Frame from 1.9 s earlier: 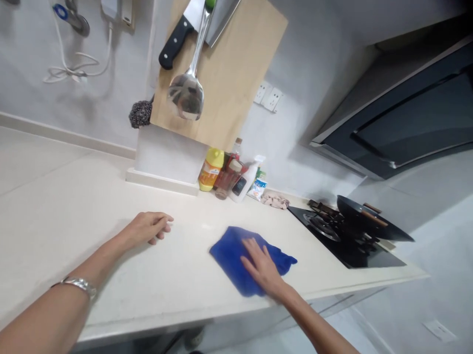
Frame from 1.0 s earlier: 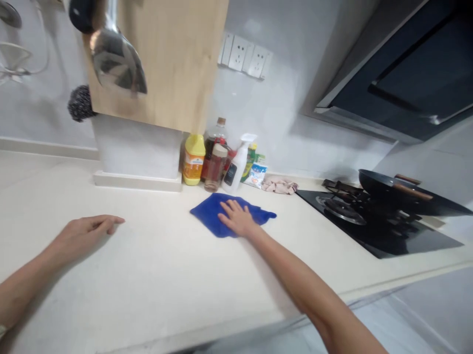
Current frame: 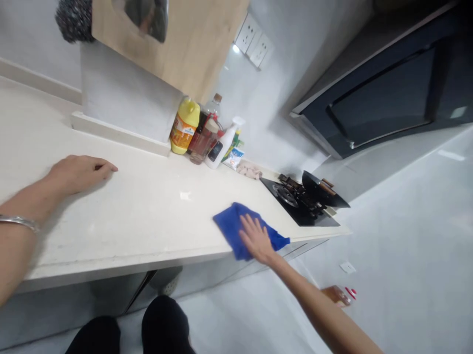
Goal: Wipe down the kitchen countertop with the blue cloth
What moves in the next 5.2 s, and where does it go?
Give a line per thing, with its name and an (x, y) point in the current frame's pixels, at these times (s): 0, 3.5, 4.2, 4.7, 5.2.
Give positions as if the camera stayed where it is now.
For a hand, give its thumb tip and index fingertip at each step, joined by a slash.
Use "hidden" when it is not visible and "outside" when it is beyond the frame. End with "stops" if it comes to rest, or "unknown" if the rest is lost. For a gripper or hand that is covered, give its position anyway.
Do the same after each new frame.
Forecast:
blue cleaning cloth: (247, 231) (267, 198) (265, 224) (228, 203) (144, 175)
right hand: (240, 231)/(241, 217) (262, 194)/(264, 191) (255, 222)/(254, 213) (216, 197)/(223, 193) (117, 170)/(136, 164)

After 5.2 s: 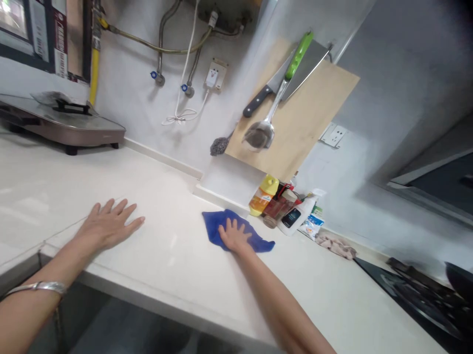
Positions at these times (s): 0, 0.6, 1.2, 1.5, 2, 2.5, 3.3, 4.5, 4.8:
blue cleaning cloth: (234, 231) (188, 262) (291, 334) (290, 332) (188, 298) (174, 222) (257, 240) (172, 257) (178, 218)
left hand: (142, 220)/(134, 206) (141, 218)/(135, 205) (140, 219)/(134, 206) (141, 219)/(135, 205) (140, 222)/(135, 208) (134, 215)/(135, 208) stops
right hand: (219, 225)/(228, 219) (181, 270)/(182, 240) outside/(278, 332) outside/(278, 335) (189, 332)/(172, 294) (171, 220)/(169, 209) (252, 238)/(250, 229) (170, 258)/(166, 235) (173, 217)/(174, 206)

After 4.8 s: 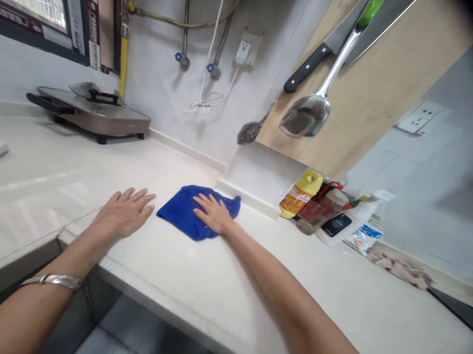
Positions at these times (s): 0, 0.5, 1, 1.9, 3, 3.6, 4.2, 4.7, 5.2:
blue cleaning cloth: (197, 211) (234, 214) (285, 253) (187, 200) (142, 208) (198, 303) outside (404, 322) (330, 267)
left hand: (152, 206)/(154, 196) (151, 205)/(153, 195) (149, 206)/(152, 196) (150, 208)/(150, 194) (147, 192)/(149, 177) (131, 212)/(140, 209) (193, 216)/(185, 219) unknown
right hand: (193, 210)/(194, 198) (230, 213)/(230, 204) (278, 250)/(277, 237) (182, 199)/(183, 190) (135, 212)/(128, 195) (190, 326)/(178, 279) outside/(363, 351) (387, 310)/(378, 292) (313, 255)/(318, 249)

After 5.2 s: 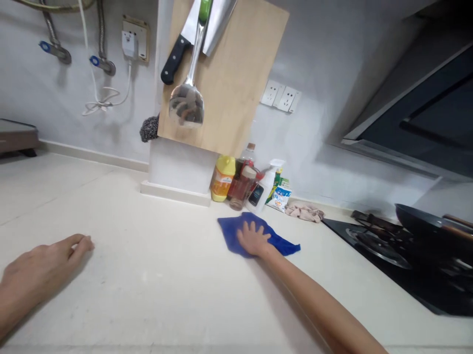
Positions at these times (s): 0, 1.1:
blue cleaning cloth: (253, 235) (129, 235)
right hand: (238, 230)/(245, 223) (112, 242)/(112, 225)

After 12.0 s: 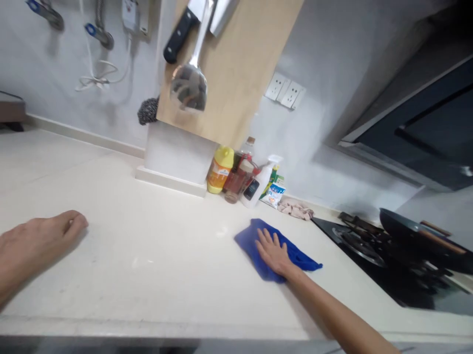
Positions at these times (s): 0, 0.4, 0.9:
blue cleaning cloth: (271, 250) (215, 234) (156, 217)
left hand: (81, 217)/(76, 225) (71, 225)/(77, 234) (75, 226)/(83, 229)
right hand: (257, 242)/(259, 230) (199, 228)/(206, 216) (133, 211)/(149, 200)

